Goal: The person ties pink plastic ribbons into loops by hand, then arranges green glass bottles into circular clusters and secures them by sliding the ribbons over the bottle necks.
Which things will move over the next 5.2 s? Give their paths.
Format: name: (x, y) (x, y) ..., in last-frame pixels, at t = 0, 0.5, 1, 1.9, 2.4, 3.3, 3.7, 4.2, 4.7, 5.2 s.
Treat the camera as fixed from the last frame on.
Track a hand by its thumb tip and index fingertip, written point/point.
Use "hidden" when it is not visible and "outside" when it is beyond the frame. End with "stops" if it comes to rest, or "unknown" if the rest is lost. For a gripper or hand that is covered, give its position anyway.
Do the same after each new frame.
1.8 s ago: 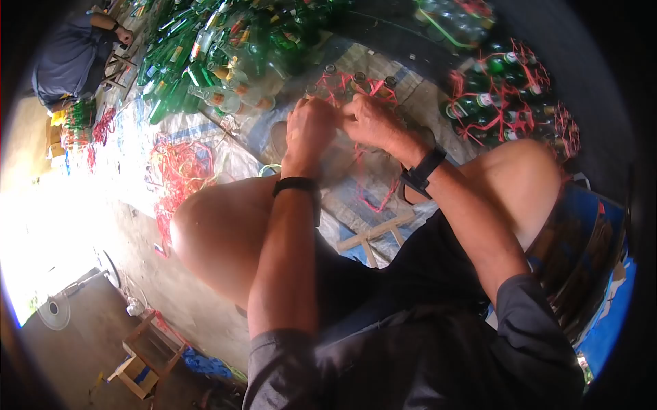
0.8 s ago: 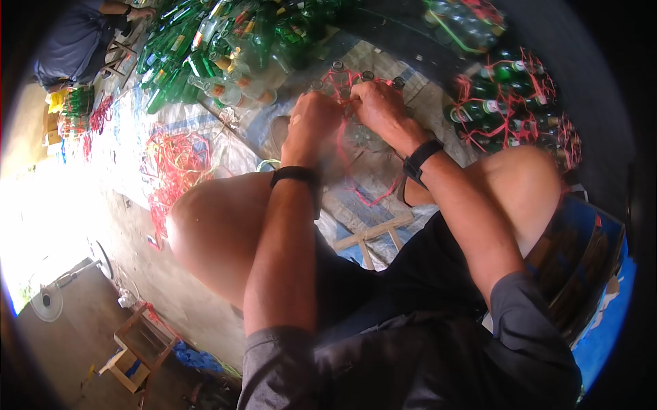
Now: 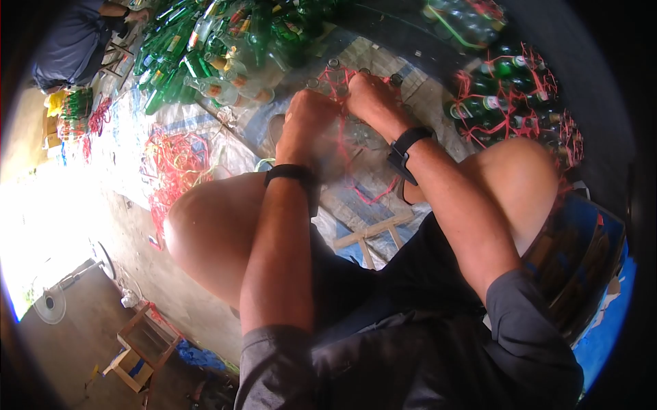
right hand: (351, 94)/(354, 87) (352, 93)/(353, 88) (342, 97)/(353, 91) (348, 103)/(352, 101) (352, 104)/(355, 105) (358, 97)/(352, 94) (358, 99)/(350, 96) (347, 108)/(341, 100) stops

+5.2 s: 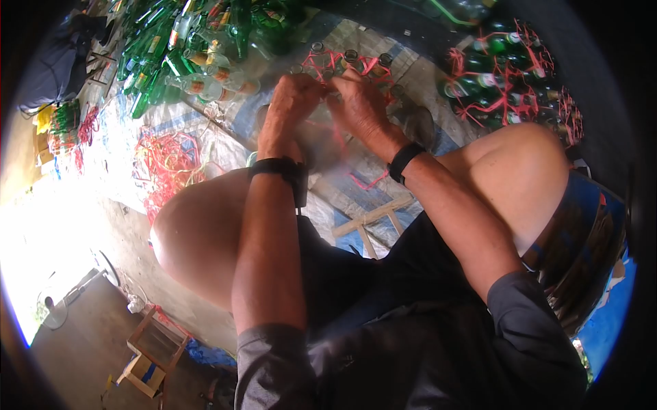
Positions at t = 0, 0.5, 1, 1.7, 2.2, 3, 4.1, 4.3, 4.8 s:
right hand: (332, 92)/(330, 85) (328, 92)/(330, 87) (327, 89)/(331, 90) (329, 88)/(333, 88) (328, 88)/(333, 87) (334, 95)/(335, 94) (335, 133)/(335, 131) (336, 135)/(333, 131) (338, 131)/(334, 124)

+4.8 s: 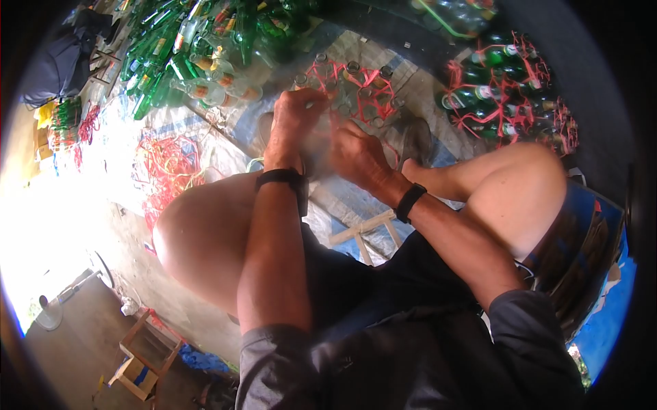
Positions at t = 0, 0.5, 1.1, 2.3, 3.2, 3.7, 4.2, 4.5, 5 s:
pink plastic ribbon: (333, 114) (332, 113) (330, 115) (336, 133) (386, 129) (410, 87) (392, 66) (391, 78) (376, 80)
left hand: (324, 101)/(324, 93) (323, 98)/(324, 91) (315, 105)/(308, 95) (240, 18)/(246, 11) (375, 132)/(389, 115) (352, 94)/(347, 93) (380, 97)/(383, 94) (387, 110)/(386, 108) (372, 101)/(371, 102)
right hand: (339, 140)/(336, 133) (341, 140)/(332, 113) (335, 143)/(334, 138) (332, 164)/(333, 153) (385, 141)/(386, 147) (439, 84)/(431, 89) (420, 48)/(410, 48) (407, 55)/(401, 53) (393, 60)/(392, 52)

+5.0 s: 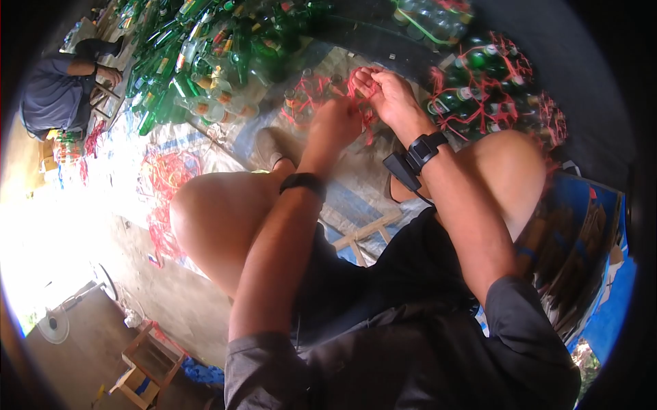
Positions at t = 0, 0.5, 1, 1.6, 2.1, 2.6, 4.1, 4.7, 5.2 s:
left hand: (353, 109)/(353, 111) (355, 118)/(350, 117) (348, 118)/(350, 119) (347, 120)/(349, 118) (351, 124)/(356, 119) (351, 111)/(355, 101) (253, 20)/(259, 14) outside outside
right hand: (371, 71)/(369, 64) (374, 77)/(360, 64) (382, 79)/(371, 67) (367, 77)/(360, 73) (358, 88)/(355, 85) (360, 90)/(360, 80) (363, 89)/(360, 86) (345, 97)/(332, 90) (334, 111)/(316, 86)

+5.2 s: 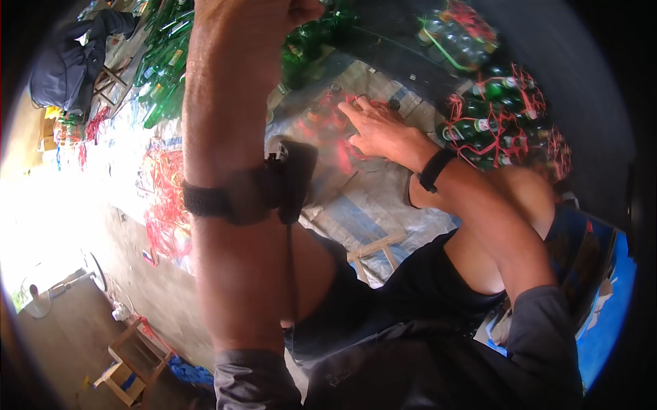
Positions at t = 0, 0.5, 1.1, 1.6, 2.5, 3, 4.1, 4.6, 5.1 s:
bundle of clear glass bottles tied with pink ribbon: (351, 129) (351, 129) (352, 130) (351, 128) (350, 128) (350, 124) (415, 45) (433, 50) (436, 50)
right hand: (360, 133)/(344, 104) (343, 126)/(347, 101) (344, 129)/(354, 101) (340, 130)/(348, 104) (343, 127)/(350, 102) (346, 117)/(349, 100) (415, 39)/(421, 28) (438, 35)/(446, 25) (443, 45)/(449, 30)

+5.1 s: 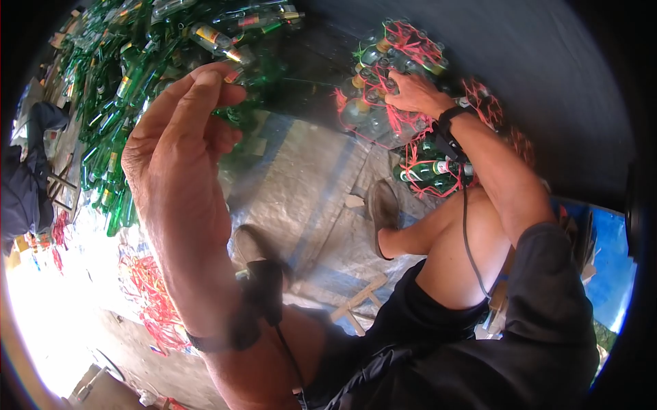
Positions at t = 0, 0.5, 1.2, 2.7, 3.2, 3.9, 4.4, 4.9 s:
bundle of clear glass bottles tied with pink ribbon: (382, 106) (384, 113) (424, 152) stops
left hand: (202, 70)/(214, 60) (206, 84)/(221, 71) (240, 193)/(248, 154) (305, 208)/(297, 167) (345, 215)/(336, 174) (358, 230)/(356, 190) (366, 218)/(356, 183) (422, 224)/(418, 203)
right hand: (389, 94)/(392, 69) (387, 91)/(394, 64) (418, 79)/(409, 72) (327, 295)/(328, 289) (335, 300)/(328, 289) (342, 292)/(333, 285) (343, 292)/(335, 286) (358, 297)/(348, 289)

